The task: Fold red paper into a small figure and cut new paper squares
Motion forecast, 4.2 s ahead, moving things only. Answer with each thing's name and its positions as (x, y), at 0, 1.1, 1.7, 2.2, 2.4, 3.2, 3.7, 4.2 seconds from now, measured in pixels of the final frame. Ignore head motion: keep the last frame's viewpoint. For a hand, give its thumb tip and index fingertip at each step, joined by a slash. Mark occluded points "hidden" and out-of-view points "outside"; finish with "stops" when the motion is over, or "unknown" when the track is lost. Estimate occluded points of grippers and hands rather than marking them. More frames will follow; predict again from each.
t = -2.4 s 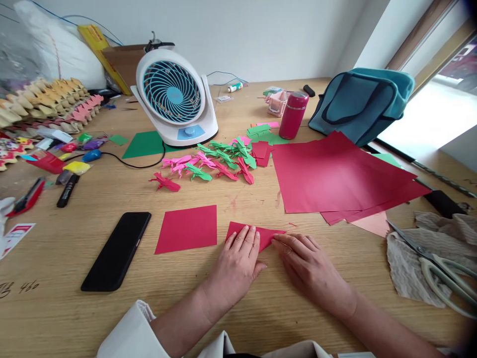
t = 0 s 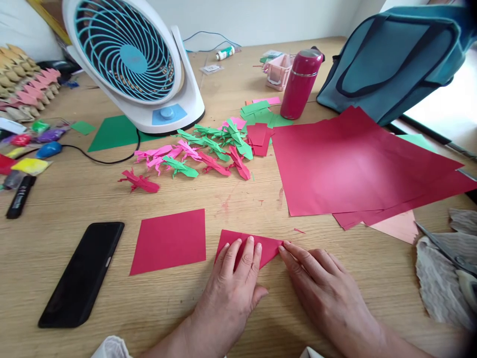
folded red paper: (244, 249) (240, 252) (236, 253) (234, 252) (234, 255) (244, 260) (247, 260) (250, 268)
left hand: (265, 285)/(260, 249) (276, 294)/(273, 250) (286, 295)/(273, 250) (288, 305)/(272, 248) (289, 311)/(272, 250) (261, 346)/(247, 276) (258, 342)/(248, 278) (243, 298)/(247, 269)
right hand: (299, 274)/(280, 252) (290, 273)/(274, 254) (285, 274)/(274, 254) (287, 274)/(273, 257) (286, 280)/(271, 260) (287, 282)/(274, 258) (294, 271)/(286, 252) (289, 271)/(271, 260)

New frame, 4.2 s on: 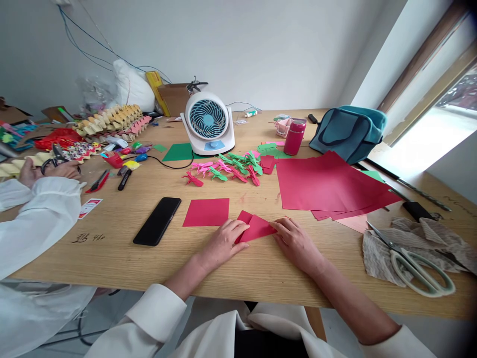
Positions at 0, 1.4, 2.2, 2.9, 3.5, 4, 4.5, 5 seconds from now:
folded red paper: (254, 228) (246, 238) (244, 234) (258, 201) (269, 191) (260, 195) (256, 202) (251, 198)
left hand: (248, 244)/(252, 228) (245, 222)/(242, 228) (240, 213)/(235, 217) (231, 194)/(232, 197) (223, 196)/(226, 197) (221, 195)/(224, 197) (218, 196)/(221, 196) (246, 205)/(250, 212)
right hand: (277, 232)/(267, 225) (257, 235)/(271, 248) (276, 247)/(279, 259) (266, 204)/(274, 214) (278, 198)/(274, 202) (278, 201)/(269, 196) (269, 211)/(264, 207) (269, 208)/(261, 201)

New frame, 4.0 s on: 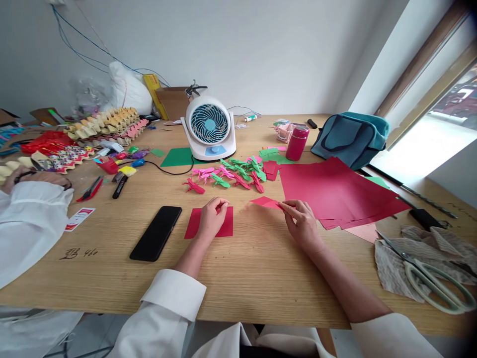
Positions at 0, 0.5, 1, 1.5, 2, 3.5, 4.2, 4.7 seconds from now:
folded red paper: (267, 204) (261, 210) (258, 207) (255, 210) (260, 211) (247, 210) (248, 223) (250, 223)
white-handled scissors: (417, 271) (417, 271) (417, 271) (417, 271) (417, 271) (417, 271) (409, 265) (367, 243)
left hand: (226, 204)/(229, 206) (222, 205)/(225, 205) (253, 215)/(256, 222) (247, 211)/(243, 218) (250, 211)/(244, 219) (235, 204)/(229, 209) (241, 209)/(239, 207) (242, 213)/(246, 208)
right hand: (286, 211)/(276, 205) (276, 221)/(270, 215) (277, 218)/(268, 210) (271, 215)/(272, 200) (261, 232)/(263, 236) (261, 245)/(262, 248) (407, 268)/(405, 267) unknown

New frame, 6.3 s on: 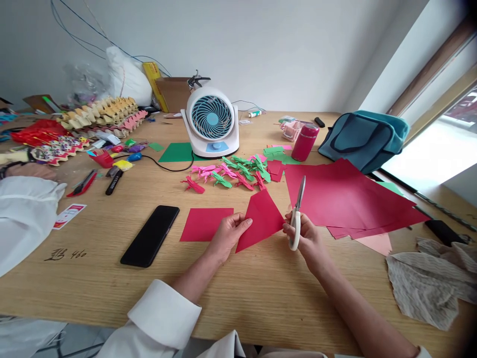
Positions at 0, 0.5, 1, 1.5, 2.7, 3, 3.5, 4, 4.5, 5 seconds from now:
folded red paper: (260, 219) (237, 201) (240, 204) (243, 207) (242, 207) (241, 206) (244, 211) (244, 211) (247, 213) (244, 216)
white-handled scissors: (297, 217) (282, 240) (277, 248) (277, 248) stops
left hand: (255, 220)/(252, 225) (230, 204)/(224, 211) (234, 206)/(228, 215) (237, 208)/(231, 216) (235, 208)/(228, 217) (235, 208)/(227, 217) (239, 211)/(231, 218) (239, 210)/(231, 217) (242, 213)/(234, 220) (238, 209)/(233, 220)
right hand: (284, 224)/(287, 220) (278, 243)/(276, 247) (271, 251)/(274, 259) (271, 249)/(273, 260) (270, 251)/(274, 261) (269, 252)/(275, 260) stops

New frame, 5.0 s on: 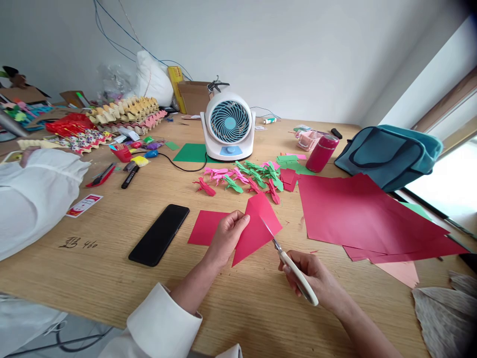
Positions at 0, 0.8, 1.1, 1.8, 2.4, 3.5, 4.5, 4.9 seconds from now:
folded red paper: (257, 225) (261, 231) (261, 231) (264, 238) (261, 241) (261, 248) (260, 254) (260, 253)
white-handled scissors: (289, 263) (288, 262) (287, 261) (288, 261) (285, 262) (286, 262) (286, 263) (293, 252)
left hand: (252, 217)/(245, 228) (256, 222)/(245, 232) (256, 222)/(245, 232) (261, 226)/(248, 236) (256, 222)/(245, 235) (261, 224)/(248, 238) stops
right hand: (280, 264)/(283, 275) (279, 263)/(281, 274) (279, 262)/(281, 274) (278, 262)/(283, 273) (275, 267)/(280, 276) (275, 265)/(281, 276) (274, 266)/(287, 278) (282, 252)/(289, 267)

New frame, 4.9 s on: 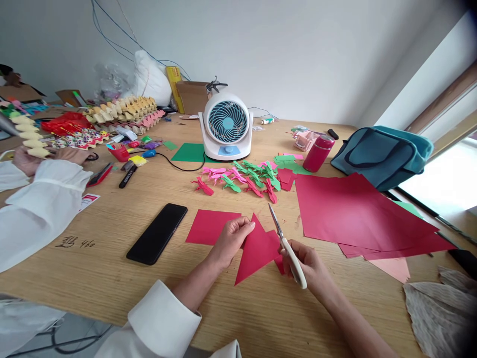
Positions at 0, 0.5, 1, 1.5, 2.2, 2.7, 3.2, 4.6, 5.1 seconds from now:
folded red paper: (256, 251) (255, 240) (266, 233) (268, 234) (277, 237) (275, 241) (275, 261) (264, 250) (259, 245)
white-handled scissors: (288, 249) (315, 232) (333, 241) (333, 241) (333, 241) (333, 241) (333, 241) (324, 233) (320, 230)
left hand: (259, 223)/(246, 237) (253, 218)/(246, 229) (259, 223)/(251, 225) (279, 248)/(274, 247) (260, 227)/(254, 233) (257, 223)/(251, 228) (262, 231)/(253, 234) (264, 236)/(265, 233) (258, 230)/(260, 229)
right hand: (278, 249)/(285, 264) (312, 235)/(316, 238) (306, 233)/(302, 231) (273, 252)/(280, 259) (280, 250)/(288, 256) (279, 268)/(287, 274) (289, 274)/(286, 267) (324, 233)/(323, 233) (319, 234)/(324, 237)

